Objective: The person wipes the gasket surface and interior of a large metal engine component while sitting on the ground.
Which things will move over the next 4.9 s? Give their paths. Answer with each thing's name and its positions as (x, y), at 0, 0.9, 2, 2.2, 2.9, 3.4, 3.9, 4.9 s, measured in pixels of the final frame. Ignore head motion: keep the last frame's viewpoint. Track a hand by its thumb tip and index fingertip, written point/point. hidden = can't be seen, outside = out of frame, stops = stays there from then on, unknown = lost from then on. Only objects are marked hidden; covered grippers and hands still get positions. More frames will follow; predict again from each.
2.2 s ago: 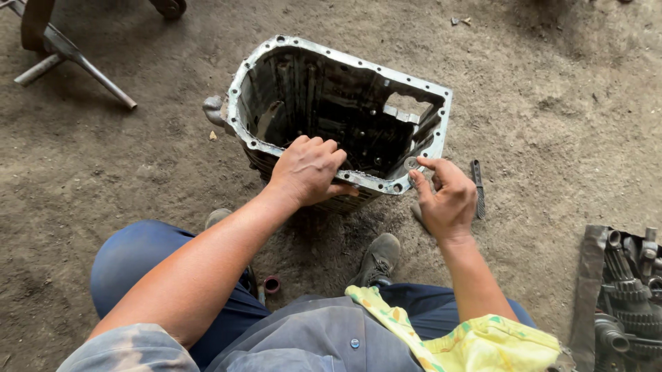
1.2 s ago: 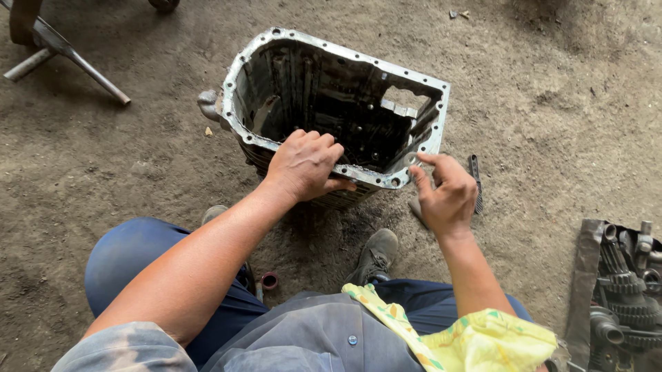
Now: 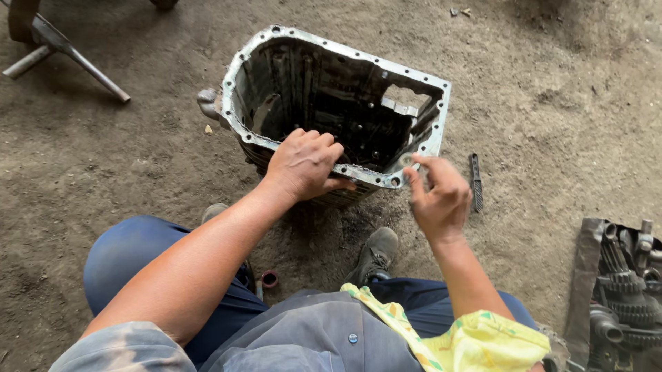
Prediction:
large open metal engine housing: (336, 112) (334, 110) (330, 114) (330, 115) (328, 122) (324, 115) stops
small flat metal gasket: (413, 168) (400, 173) (404, 157) (410, 152) (414, 144) (423, 155) (412, 156) (420, 154)
left hand: (353, 192)/(327, 160) (350, 190)/(324, 158) (240, 77)/(217, 86) (245, 84)/(217, 97) (367, 201)/(359, 149) (362, 186)/(340, 163) (362, 184)/(338, 162) (364, 180)/(339, 168)
right hand: (408, 165)/(418, 159) (396, 175)/(403, 168) (409, 151)/(407, 147) (414, 145)/(411, 140) (413, 138)/(417, 130) (418, 151)/(424, 140) (413, 155)/(418, 143) (412, 153)/(422, 140)

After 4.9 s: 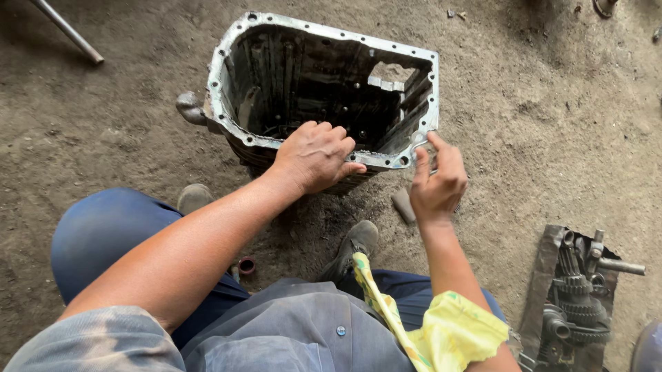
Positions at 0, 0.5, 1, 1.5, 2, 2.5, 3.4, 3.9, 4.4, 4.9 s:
small flat metal gasket: (423, 150) (396, 154) (411, 153) (412, 158) (409, 154) (403, 155) (400, 142) (410, 141) (407, 147) (397, 151)
right hand: (417, 147)/(425, 136) (400, 155)/(406, 144) (412, 147)/(420, 136) (406, 157)/(420, 142) (404, 155)/(417, 142) (398, 152)/(410, 139) (411, 135)/(411, 129) (420, 136)/(417, 127) (418, 147)/(415, 138) (417, 149)/(409, 140)

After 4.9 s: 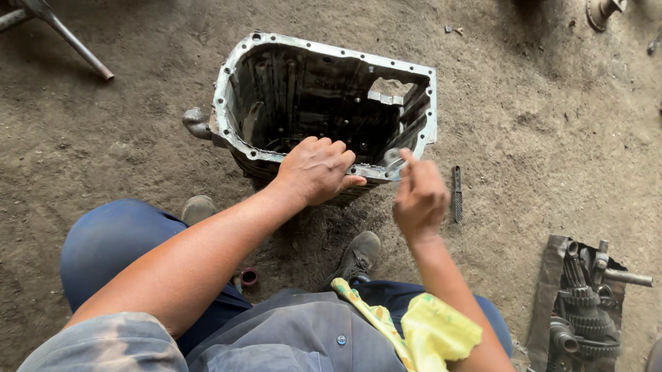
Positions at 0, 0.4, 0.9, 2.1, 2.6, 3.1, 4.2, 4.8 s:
small flat metal gasket: (396, 164) (404, 160) (390, 167) (414, 161) (417, 165) stops
left hand: (365, 184)/(340, 165) (364, 181)/(338, 164) (363, 184)/(336, 166) (365, 194)/(364, 161) (359, 185)/(355, 163) stops
right hand: (415, 162)/(407, 154) (408, 164)/(411, 151) (400, 159)/(399, 151) (428, 152)/(426, 140) (422, 158)/(423, 144) (399, 162)/(416, 147) stops

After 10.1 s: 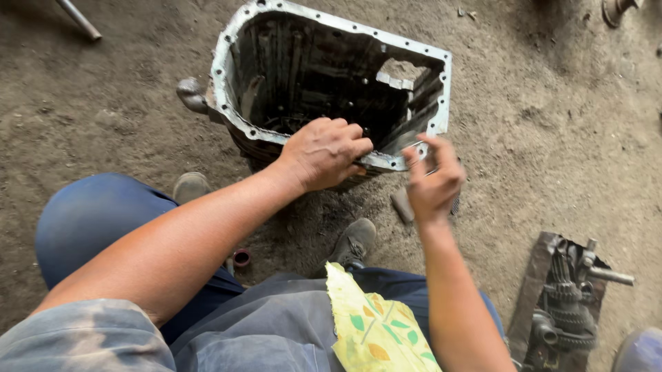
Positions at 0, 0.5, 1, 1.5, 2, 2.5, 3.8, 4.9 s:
large open metal engine housing: (331, 91) (334, 93) (326, 95) (329, 93) (329, 93) (328, 95) (354, 113) (320, 95)
small flat metal gasket: (418, 152) (440, 154) (432, 161) (428, 163) (430, 160) (431, 158) (400, 158) (423, 128)
right hand: (406, 147)/(420, 140) (426, 151)/(442, 143) (417, 156)/(433, 144) (415, 158)/(430, 147) (417, 155)/(430, 145) (418, 156)/(430, 146) (400, 164)/(406, 147) (414, 122)/(428, 113)

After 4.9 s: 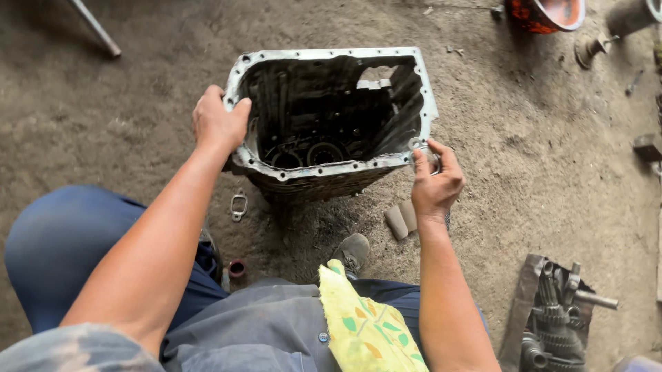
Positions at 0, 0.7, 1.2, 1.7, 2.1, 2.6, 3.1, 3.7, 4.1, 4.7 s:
small flat metal gasket: (424, 154) (419, 154) (415, 163) (406, 164) (388, 170) (414, 166) (414, 161) (413, 156) (403, 164) (404, 164)
left hand: (248, 100)/(221, 92) (247, 97)/(234, 82) (246, 98)/(232, 84) (245, 97)/(232, 83) (244, 98)/(230, 83) (244, 98)/(229, 83) (242, 99)/(229, 85) (242, 100)/(229, 87) (246, 108)/(232, 90) (248, 111)/(234, 94)
right hand: (417, 149)/(430, 141) (415, 150)/(424, 144) (411, 158)/(419, 153) (399, 158)/(410, 153) (390, 165)/(401, 159) (402, 161)/(413, 159) (409, 155)/(420, 152) (412, 154)/(418, 147) (409, 149)/(408, 149) (412, 152)/(412, 153)

